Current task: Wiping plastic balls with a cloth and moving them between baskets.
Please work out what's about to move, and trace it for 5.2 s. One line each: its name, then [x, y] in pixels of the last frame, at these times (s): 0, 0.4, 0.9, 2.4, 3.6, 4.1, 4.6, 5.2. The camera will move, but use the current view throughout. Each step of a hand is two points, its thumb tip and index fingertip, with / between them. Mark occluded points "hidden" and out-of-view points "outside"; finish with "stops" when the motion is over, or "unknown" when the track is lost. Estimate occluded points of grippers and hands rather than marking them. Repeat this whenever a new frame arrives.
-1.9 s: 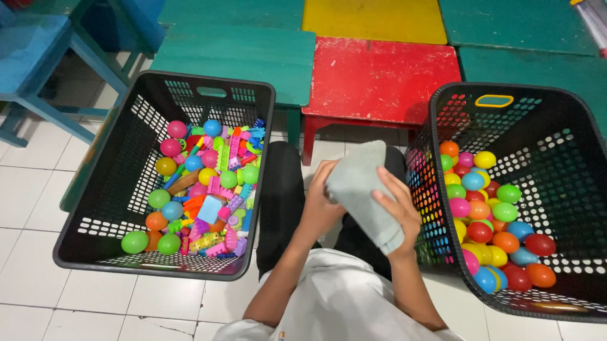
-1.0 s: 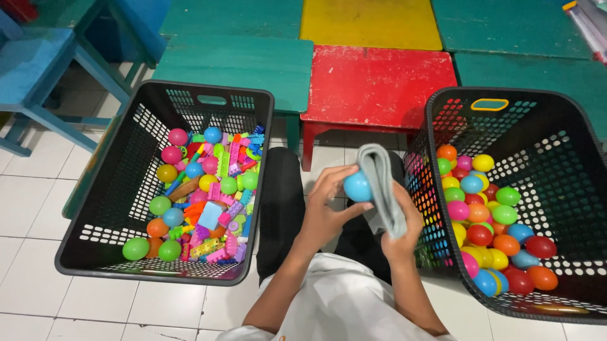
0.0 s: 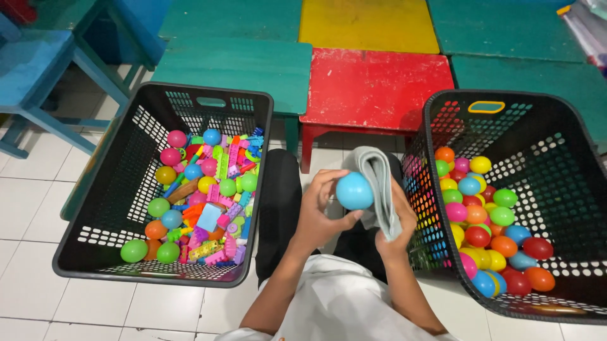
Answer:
folded grey cloth: [379, 189] [356, 205] [363, 204] [376, 199] [360, 207] [356, 205] [358, 202] [348, 207]
left hand: [363, 212]/[345, 174] [360, 197]/[341, 172] [361, 206]/[336, 182] [367, 214]/[351, 177] [362, 210]/[349, 179] [356, 203]/[338, 176] [355, 204]/[331, 179] [345, 203]/[331, 176]
right hand: [385, 227]/[382, 188] [371, 256]/[358, 212] [375, 241]/[365, 212] [386, 218]/[386, 187] [379, 243]/[365, 212] [361, 241]/[356, 214] [367, 235]/[359, 204] [360, 258]/[340, 226]

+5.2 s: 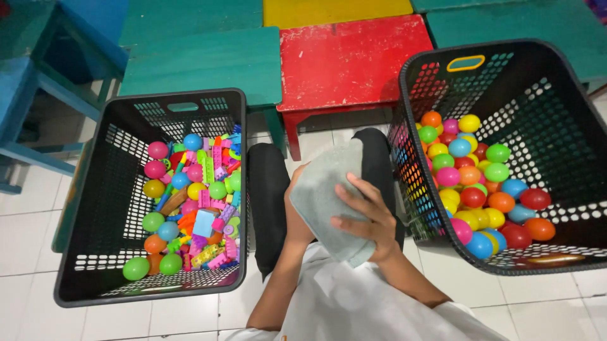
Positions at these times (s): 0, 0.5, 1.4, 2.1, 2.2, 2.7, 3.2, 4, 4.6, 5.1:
folded grey cloth: [332, 201] [453, 203] outside [367, 186] [333, 176] [224, 160] [216, 175] [262, 170] [306, 181] [304, 184]
light blue plastic ball: hidden [398, 171] [485, 180] [417, 157] stops
blue plastic ball: [193, 142] [193, 142] [193, 142] [193, 142] [193, 142] [193, 142] [188, 143] [265, 186] hidden hidden
left hand: [335, 194]/[316, 168] [427, 190]/[406, 142] [507, 220]/[508, 182] [355, 190]/[344, 164] [316, 181]/[303, 166] [168, 138]/[166, 139] [182, 138]/[166, 126] [267, 188]/[248, 172] [315, 187]/[291, 156] [316, 181]/[293, 153]
right hand: [349, 252]/[327, 221] [481, 215]/[490, 214] outside [399, 210]/[379, 179] [363, 182]/[344, 165] [234, 157]/[235, 147] [227, 167]/[226, 163] [260, 197]/[260, 168] [315, 223]/[304, 192] [320, 219]/[310, 189]

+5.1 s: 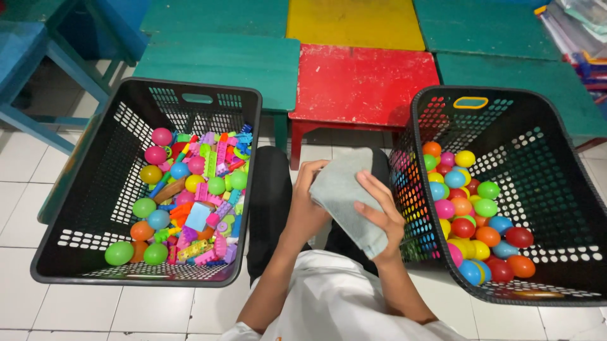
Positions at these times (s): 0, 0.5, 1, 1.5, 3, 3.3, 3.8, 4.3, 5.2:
folded grey cloth: [348, 197] [351, 199] [349, 198] [351, 200] [362, 199] [365, 195] [360, 195] [357, 194] [348, 204]
left hand: [351, 196]/[331, 164] [353, 194]/[341, 172] [355, 199]/[342, 173] [351, 197]/[341, 172] [359, 215]/[344, 182] [360, 218]/[344, 182] [356, 209]/[339, 177] [357, 208]/[339, 171] [357, 207]/[347, 187]
right hand: [362, 235]/[352, 203] [361, 228]/[350, 205] [354, 231]/[344, 202] [350, 231]/[344, 210] [369, 233]/[365, 191] [379, 229]/[366, 186] [358, 213]/[357, 188] [357, 225]/[356, 196] [350, 223]/[341, 208]

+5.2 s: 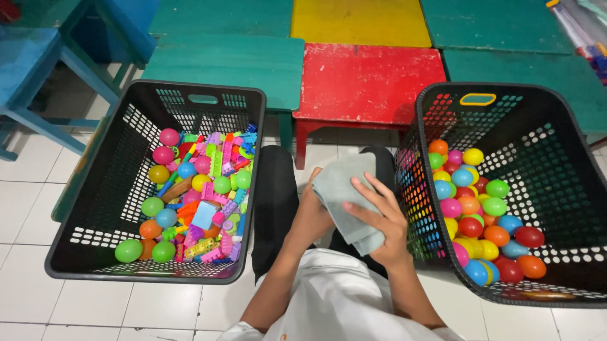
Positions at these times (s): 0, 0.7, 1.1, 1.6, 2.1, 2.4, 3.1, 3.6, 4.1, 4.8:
folded grey cloth: [349, 201] [370, 185] [355, 195] [352, 201] [352, 208] [363, 205] [348, 214] [357, 204] [369, 198] [385, 203]
left hand: [359, 204]/[349, 185] [360, 208]/[347, 173] [356, 212]/[335, 179] [352, 208]/[340, 174] [352, 203]/[343, 176] [359, 220]/[340, 182] [352, 210]/[339, 174] [358, 207]/[343, 179] [357, 210]/[339, 178] [380, 217]/[360, 184]
right hand: [351, 220]/[342, 205] [386, 212]/[372, 183] [363, 228]/[360, 193] [362, 230]/[356, 202] [358, 252]/[352, 215] [366, 243]/[361, 206] [352, 253]/[341, 232] [359, 246]/[358, 205] [365, 231]/[368, 196] [386, 216]/[380, 199]

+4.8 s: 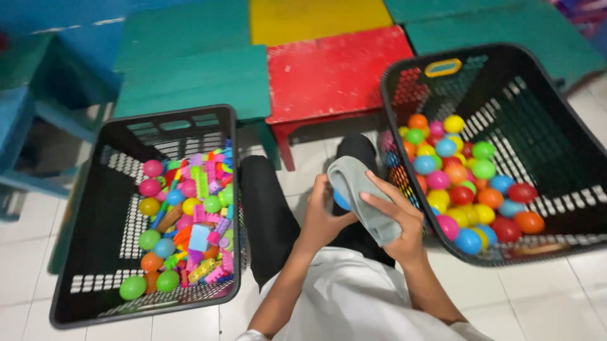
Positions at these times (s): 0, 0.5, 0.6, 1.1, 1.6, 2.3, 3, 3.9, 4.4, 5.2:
folded grey cloth: [364, 199] [561, 219] [566, 225] [584, 238] [543, 232] [257, 200] [176, 173] [246, 146] [308, 157] [289, 181]
blue plastic ball: [341, 198] [431, 204] [434, 208] [432, 227] [432, 227] hidden hidden hidden hidden hidden
blue plastic ball: [175, 197] [175, 197] [175, 197] [175, 197] [175, 197] [175, 197] [146, 187] [204, 156] [296, 166] [299, 173]
left hand: [368, 212]/[343, 182] [458, 220]/[465, 182] [460, 222]/[472, 185] [476, 235]/[484, 197] [397, 215]/[398, 198] [241, 207]/[230, 197] [144, 192]/[141, 181] [203, 160]/[191, 135] [299, 179]/[280, 148] [301, 190]/[283, 162]
right hand: [367, 212]/[359, 195] [577, 247]/[583, 228] [588, 253]/[599, 241] outside [562, 275]/[573, 245] [259, 201]/[258, 180] [181, 169]/[177, 158] [256, 149]/[261, 137] [311, 170]/[315, 153] [300, 203]/[291, 183]

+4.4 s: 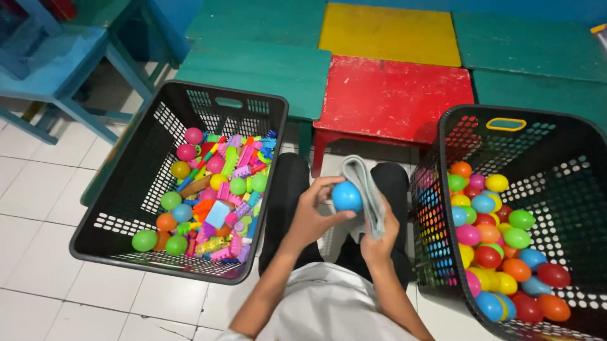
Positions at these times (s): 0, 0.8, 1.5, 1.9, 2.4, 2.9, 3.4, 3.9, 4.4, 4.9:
folded grey cloth: [366, 194] [353, 221] [373, 217] [346, 232] [349, 229] [351, 229] [353, 233] [351, 228] [355, 225] [358, 224]
blue plastic ball: [347, 196] [350, 203] [352, 210] hidden hidden hidden hidden hidden hidden [340, 209]
left hand: [356, 217]/[343, 178] [358, 231]/[344, 194] [359, 236]/[349, 197] [353, 226]/[343, 195] [351, 220]/[342, 191] [353, 223]/[341, 192] [353, 224]/[343, 191] [341, 222]/[338, 178] [356, 230]/[346, 192] [353, 232]/[336, 195]
right hand: [367, 208]/[373, 192] [359, 249]/[353, 223] [375, 238]/[373, 209] [343, 272]/[336, 243] [343, 264]/[344, 240] [357, 274]/[351, 237] [356, 276]/[354, 244] [351, 261]/[351, 235] [360, 260]/[355, 235] [351, 247]/[359, 221]

